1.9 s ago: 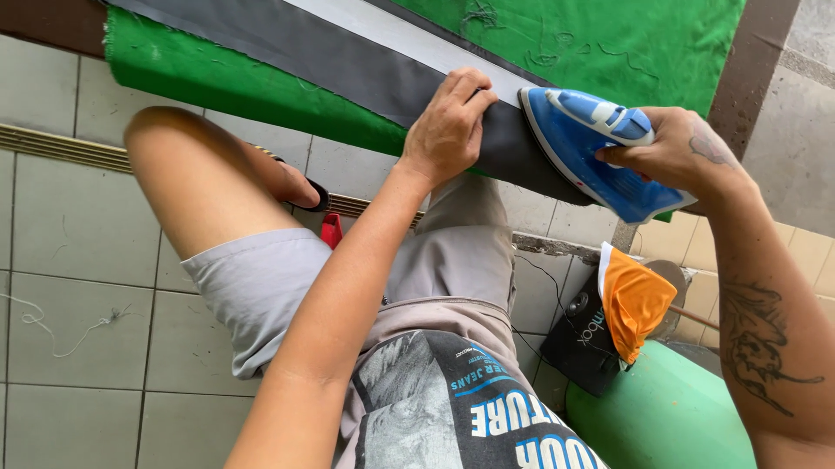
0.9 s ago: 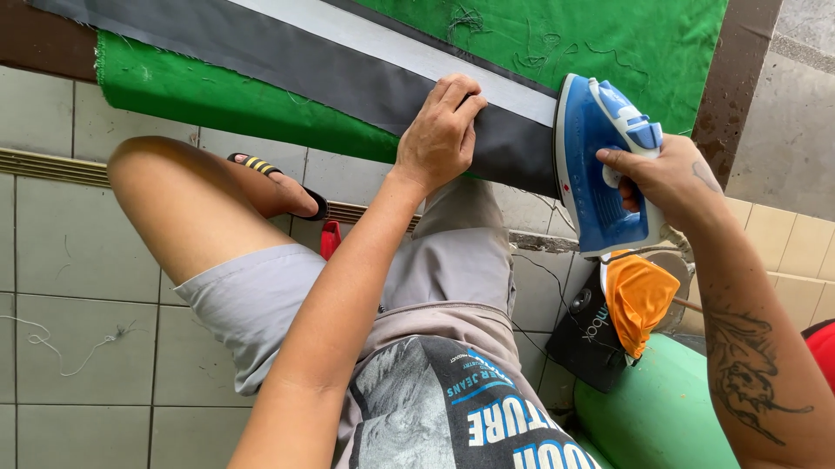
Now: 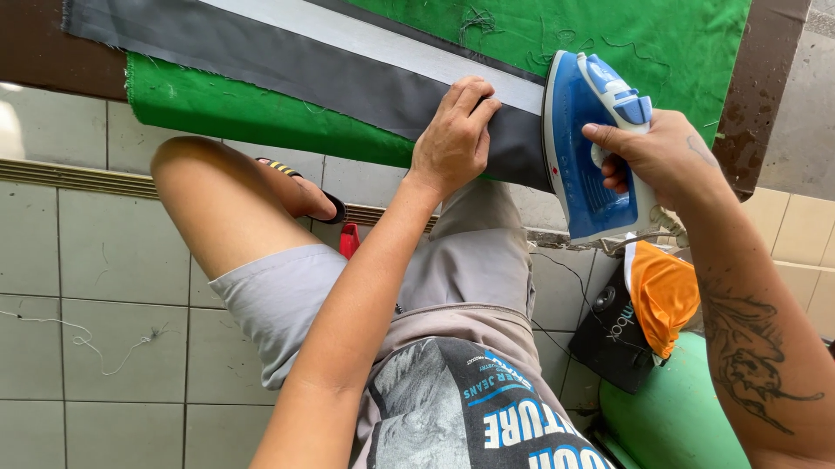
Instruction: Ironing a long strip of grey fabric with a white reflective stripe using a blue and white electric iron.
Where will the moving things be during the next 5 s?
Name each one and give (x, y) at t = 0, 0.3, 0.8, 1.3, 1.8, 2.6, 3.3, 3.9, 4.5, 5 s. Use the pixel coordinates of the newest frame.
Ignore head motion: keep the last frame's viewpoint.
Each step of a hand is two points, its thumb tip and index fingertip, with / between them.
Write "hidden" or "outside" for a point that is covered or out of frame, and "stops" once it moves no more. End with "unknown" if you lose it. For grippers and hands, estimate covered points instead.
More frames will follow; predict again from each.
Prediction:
blue and white electric iron: (598, 150) (597, 134) (602, 125) (613, 153) (601, 175) (579, 118) (573, 162) (569, 113) (589, 177) (584, 123)
grey fabric strip with white reflective stripe: (378, 76) (378, 76) (378, 76) (378, 76) (378, 76) (378, 76) (378, 76) (378, 76) (454, 97) (465, 97)
left hand: (477, 123)/(497, 105) (475, 107)/(491, 96) (450, 87)/(449, 69) (450, 83)/(448, 72) (376, 73)/(387, 44) (370, 74)/(379, 27) (340, 71)/(338, 21) (341, 61)/(352, 28) (353, 66)/(357, 17) (313, 67)/(292, 32)
right hand: (582, 129)/(608, 149) (585, 100)/(601, 129) (592, 82)/(605, 114) (595, 122)/(623, 157) (582, 164)/(619, 188) (555, 76)/(583, 111) (550, 142)/(580, 167) (548, 81)/(578, 110) (568, 168)/(602, 187) (565, 104)/(595, 127)

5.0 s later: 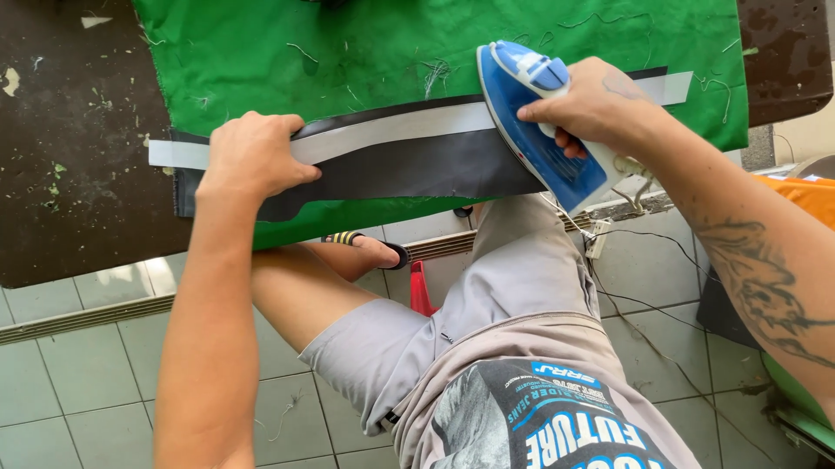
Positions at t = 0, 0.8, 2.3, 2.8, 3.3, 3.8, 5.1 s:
blue and white electric iron: (543, 124) (572, 99) (490, 139) (410, 139) (423, 140) (535, 139) (722, 93)
grey fabric strip with white reflective stripe: (424, 149) (404, 155) (374, 153) (365, 164) (359, 168) (355, 157) (339, 159)
left hand: (308, 171)/(285, 154) (218, 239)/(201, 200) (175, 208)/(195, 173) (163, 217)/(190, 217) (163, 214)/(195, 212) (219, 222)/(214, 204) (565, 259)/(560, 198)
right hand: (519, 113)/(553, 124) (556, 85)/(574, 84) (483, 141)/(493, 129) (407, 139)/(417, 132) (422, 136)/(429, 131) (543, 145)/(554, 138) (817, 59)/(796, 62)

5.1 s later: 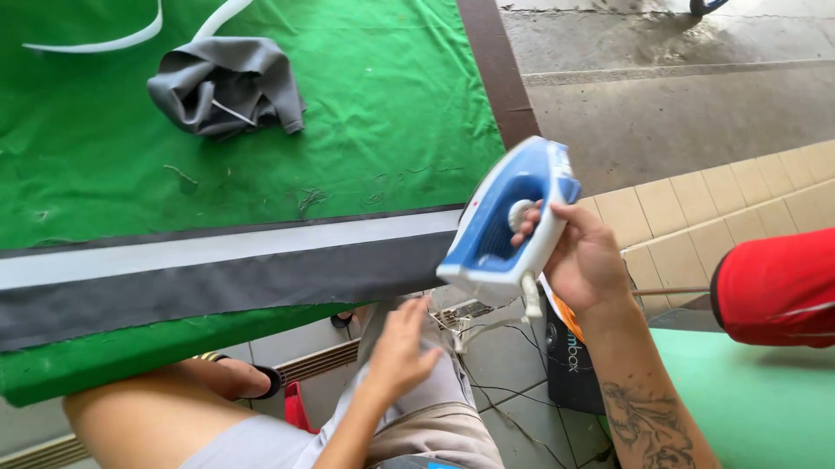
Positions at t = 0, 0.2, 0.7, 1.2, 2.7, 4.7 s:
blue and white electric iron: (511, 221) (557, 231) (504, 235) (396, 231) (319, 228) (373, 235)
left hand: (438, 351)/(427, 298) (483, 366)/(493, 362) (530, 391)/(534, 401) (363, 360)/(369, 356) (157, 395)/(169, 372) outside
right hand: (550, 205)/(542, 206) (617, 197)/(609, 197) (516, 253)/(516, 243) (405, 238)/(407, 224) (315, 228)/(330, 216) (370, 220)/(408, 233)

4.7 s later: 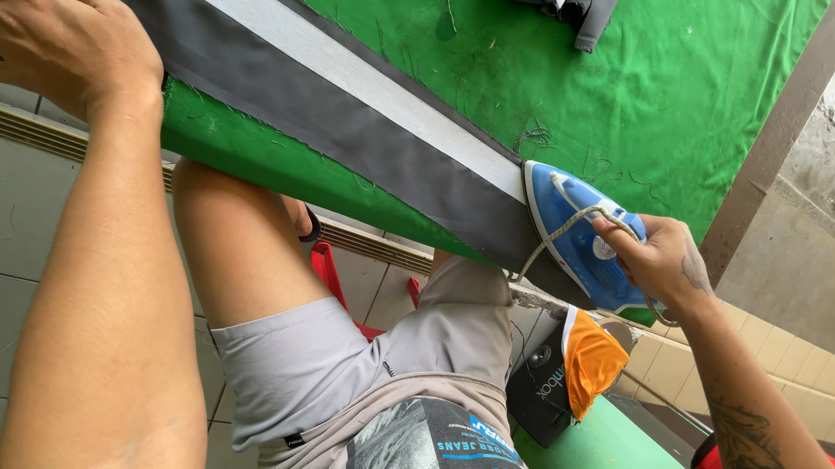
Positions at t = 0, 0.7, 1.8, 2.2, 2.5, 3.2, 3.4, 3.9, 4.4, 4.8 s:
blue and white electric iron: (586, 236) (540, 196) (510, 184) (501, 173) (507, 175) (552, 205) (557, 222) (587, 229) (666, 327) (648, 301)
grey fabric strip with white reflective stripe: (391, 137) (391, 137) (391, 137) (391, 137) (391, 137) (391, 137) (391, 137) (391, 137) (457, 171) (466, 184)
left hand: (48, 12)/(45, 4) outside outside outside outside outside outside outside outside (306, 47)/(268, 37)
right hand: (599, 221)/(629, 266) (550, 207)/(577, 218) (509, 180)/(550, 209) (500, 165)/(540, 191) (501, 157)/(546, 199) (549, 169)/(595, 212) (550, 208)/(583, 239) (596, 206)/(607, 241) (667, 313)/(688, 342) (655, 304)/(661, 317)

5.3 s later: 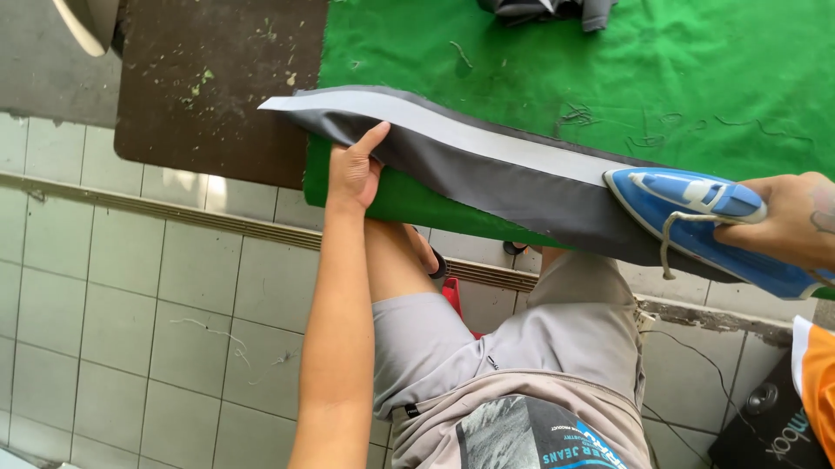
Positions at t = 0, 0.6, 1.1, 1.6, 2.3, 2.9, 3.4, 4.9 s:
blue and white electric iron: (705, 224) (606, 199) (594, 195) (595, 193) (703, 180) (818, 224) (742, 208) (591, 187)
grey fabric strip with white reflective stripe: (502, 176) (525, 176) (507, 170) (513, 171) (486, 160) (501, 164) (503, 170) (516, 170)
left hand: (388, 126)/(379, 114) (344, 92)/(346, 89) (285, 98)/(279, 90) (305, 104)/(303, 127) (383, 126)/(367, 137) (395, 122)/(396, 115) (383, 114)/(386, 106) (401, 159)/(404, 142)
right hand: (718, 229)/(712, 209) (609, 199)/(618, 204) (600, 192)/(612, 198) (598, 190)/(611, 197) (731, 192)/(753, 194) outside (771, 217)/(773, 222) (600, 189)/(615, 195)

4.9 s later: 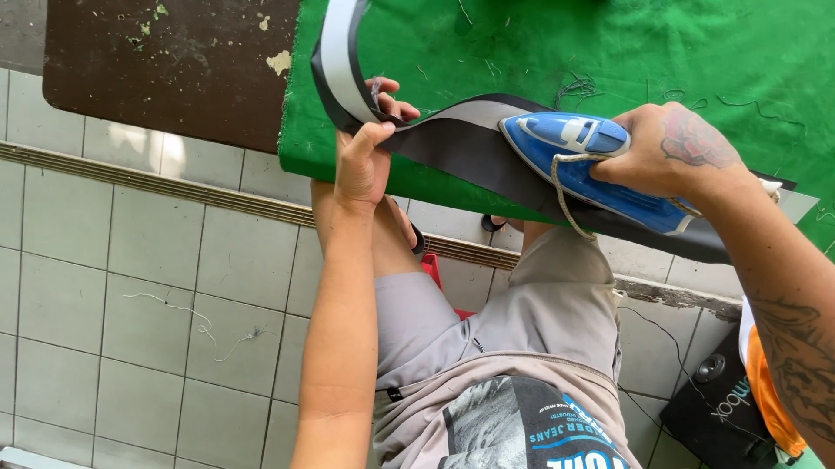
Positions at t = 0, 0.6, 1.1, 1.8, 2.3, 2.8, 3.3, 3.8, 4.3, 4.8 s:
blue and white electric iron: (587, 167) (587, 166) (589, 165) (657, 187) (794, 234) outside outside outside outside (772, 226)
grey fabric strip with white reflective stripe: (502, 146) (506, 148) (493, 142) (491, 143) (510, 120) (478, 130) (443, 141) (438, 145) (455, 130) (443, 129)
left hand: (386, 126)/(390, 106) (370, 94)/(356, 75) (358, 61)/(328, 112) (386, 83)/(358, 100) (347, 21)/(323, 41) unknown
right hand: (597, 169)/(611, 176) (594, 164)/(613, 176) (599, 167)/(614, 176) (672, 190)/(688, 196) (804, 243)/outside outside outside outside outside (796, 248)/(808, 244)

